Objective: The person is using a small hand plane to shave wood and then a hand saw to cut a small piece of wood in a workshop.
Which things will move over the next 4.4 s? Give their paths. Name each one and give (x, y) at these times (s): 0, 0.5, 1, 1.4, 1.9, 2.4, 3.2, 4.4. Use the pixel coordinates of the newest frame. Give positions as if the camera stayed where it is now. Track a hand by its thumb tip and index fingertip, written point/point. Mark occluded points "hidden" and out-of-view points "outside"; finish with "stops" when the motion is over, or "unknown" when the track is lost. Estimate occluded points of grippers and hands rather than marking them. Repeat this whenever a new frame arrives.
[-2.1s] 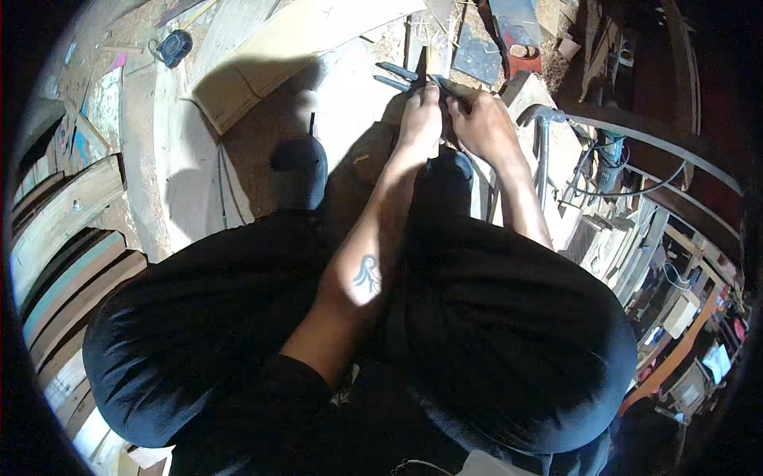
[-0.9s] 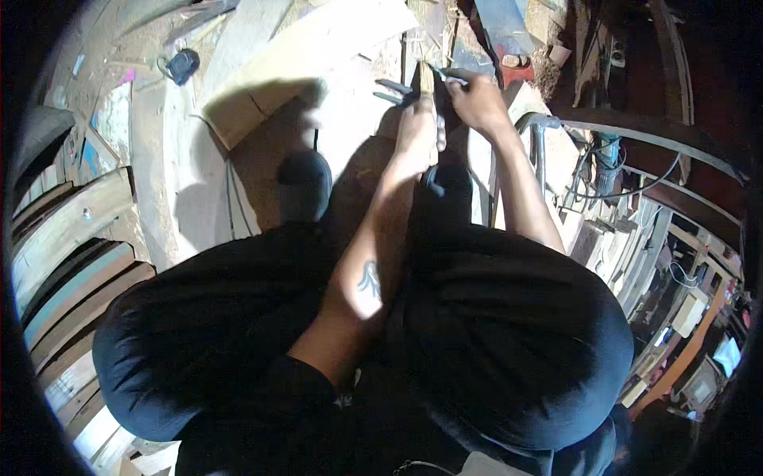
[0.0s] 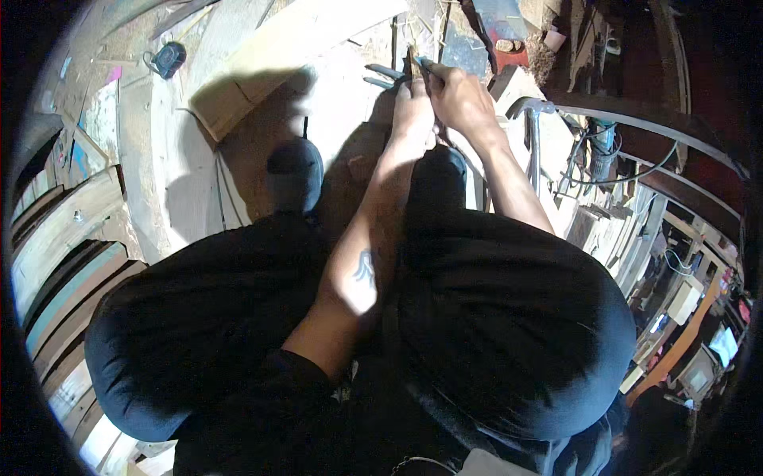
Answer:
thin wooden stick: (421, 95) (420, 94) (416, 100) (411, 104) (422, 98) (426, 100) (415, 92) (400, 68)
small carving knife: (435, 69) (471, 68) (443, 91) (438, 91) (443, 68) (439, 72) (431, 77) (416, 81)
left hand: (414, 77)/(419, 86) (417, 77)/(428, 91) (414, 81)/(425, 101) (411, 81)/(421, 103) (418, 80)/(432, 105) (416, 85)/(425, 101) (402, 82)/(413, 98) (396, 70)/(411, 87)
right hand: (428, 82)/(427, 70) (463, 70)/(460, 63) (446, 105)/(447, 91) (440, 105)/(437, 91) (442, 81)/(439, 62) (443, 91)/(435, 72) (432, 92)/(427, 74) (421, 97)/(416, 75)

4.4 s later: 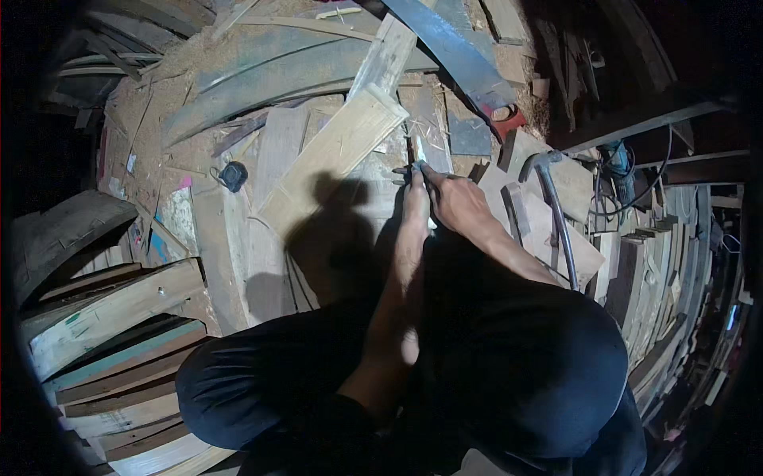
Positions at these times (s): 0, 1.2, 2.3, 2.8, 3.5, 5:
thin wooden stick: (421, 164) (429, 176) (428, 181) (418, 172) (434, 177) (434, 181)
small carving knife: (432, 175) (441, 171) (440, 169) (426, 157) (443, 157) (435, 147)
right hand: (439, 188)/(431, 169) (442, 186)/(434, 164) (444, 182)/(434, 164) (421, 169)/(422, 152) (446, 170)/(439, 152) (433, 155)/(431, 146)

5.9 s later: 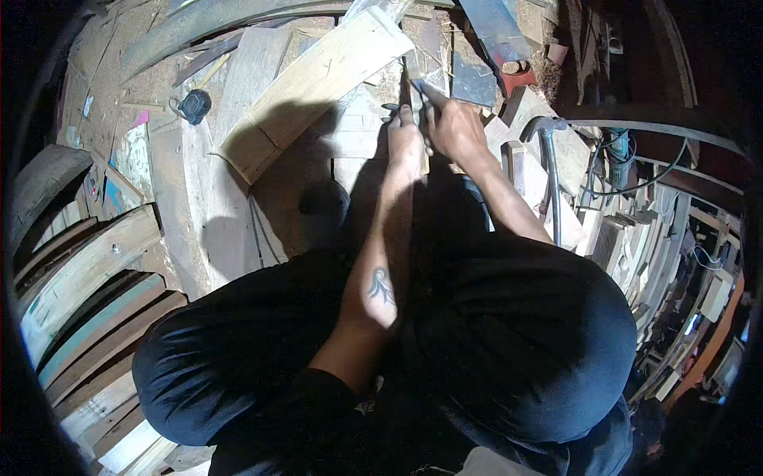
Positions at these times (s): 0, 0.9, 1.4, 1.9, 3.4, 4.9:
thin wooden stick: (418, 119) (419, 119) (434, 124) (421, 122) (422, 120) (426, 126)
small carving knife: (433, 94) (435, 109) (461, 100) (438, 108) (436, 95) (455, 98)
right hand: (442, 109)/(437, 91) (434, 123)/(427, 102) (453, 109)/(449, 98) (441, 118)/(434, 100) (434, 105)/(432, 94) (446, 107)/(442, 94)

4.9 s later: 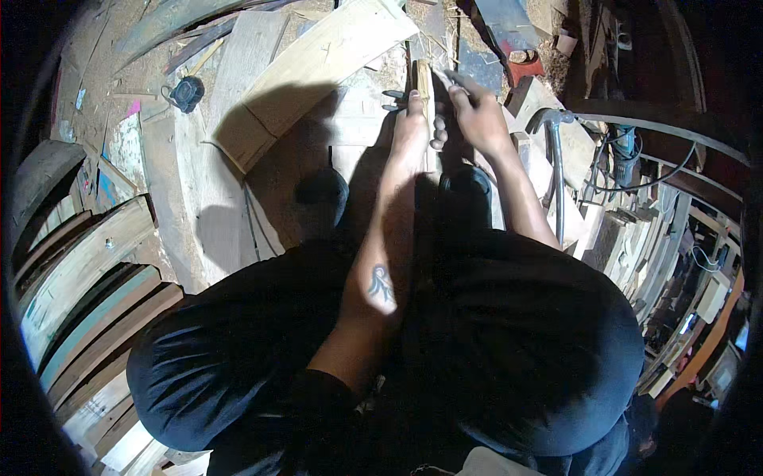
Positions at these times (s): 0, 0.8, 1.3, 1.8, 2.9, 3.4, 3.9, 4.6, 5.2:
thin wooden stick: (428, 111) (432, 114) (434, 111) (415, 54) (105, 229) (739, 238) (729, 261) (719, 274) (719, 282)
small carving knife: (460, 82) (454, 86) (456, 80) (484, 66) hidden hidden hidden hidden hidden
left hand: (408, 88)/(437, 109) (418, 88)/(442, 112) (428, 82)/(443, 95) (421, 73)/(412, 66) (124, 235)/(143, 212) unknown
right hand: (450, 91)/(445, 77) (453, 90)/(445, 78) (459, 93)/(457, 69) (489, 77)/(491, 64) (552, 458)/(558, 442) outside (578, 394)/(577, 389) (672, 374)/(671, 369) (690, 327)/(688, 327)

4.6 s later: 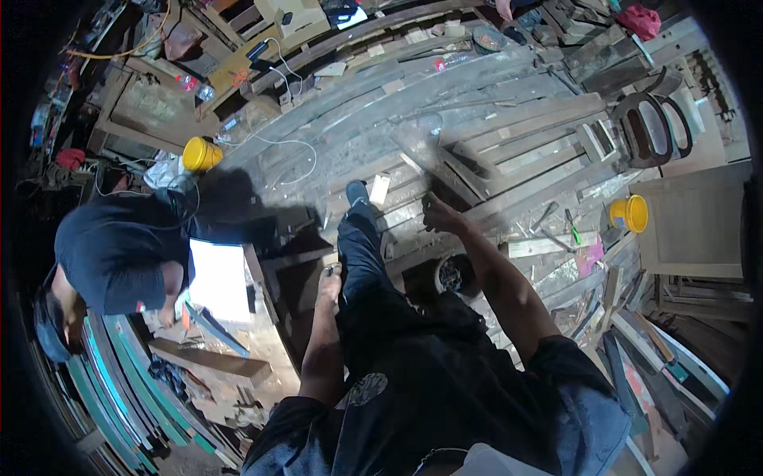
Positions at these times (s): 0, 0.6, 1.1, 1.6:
thin wooden stick: (331, 262) (314, 197) (274, 160) hidden
left hand: (335, 265)/(336, 266) (308, 190)/(314, 200) (274, 154)/(278, 157) (319, 183)/(314, 188)
right hand: (420, 209)/(417, 207) (358, 90)/(360, 84) (280, 63)/(275, 58) (256, 82)/(262, 65)

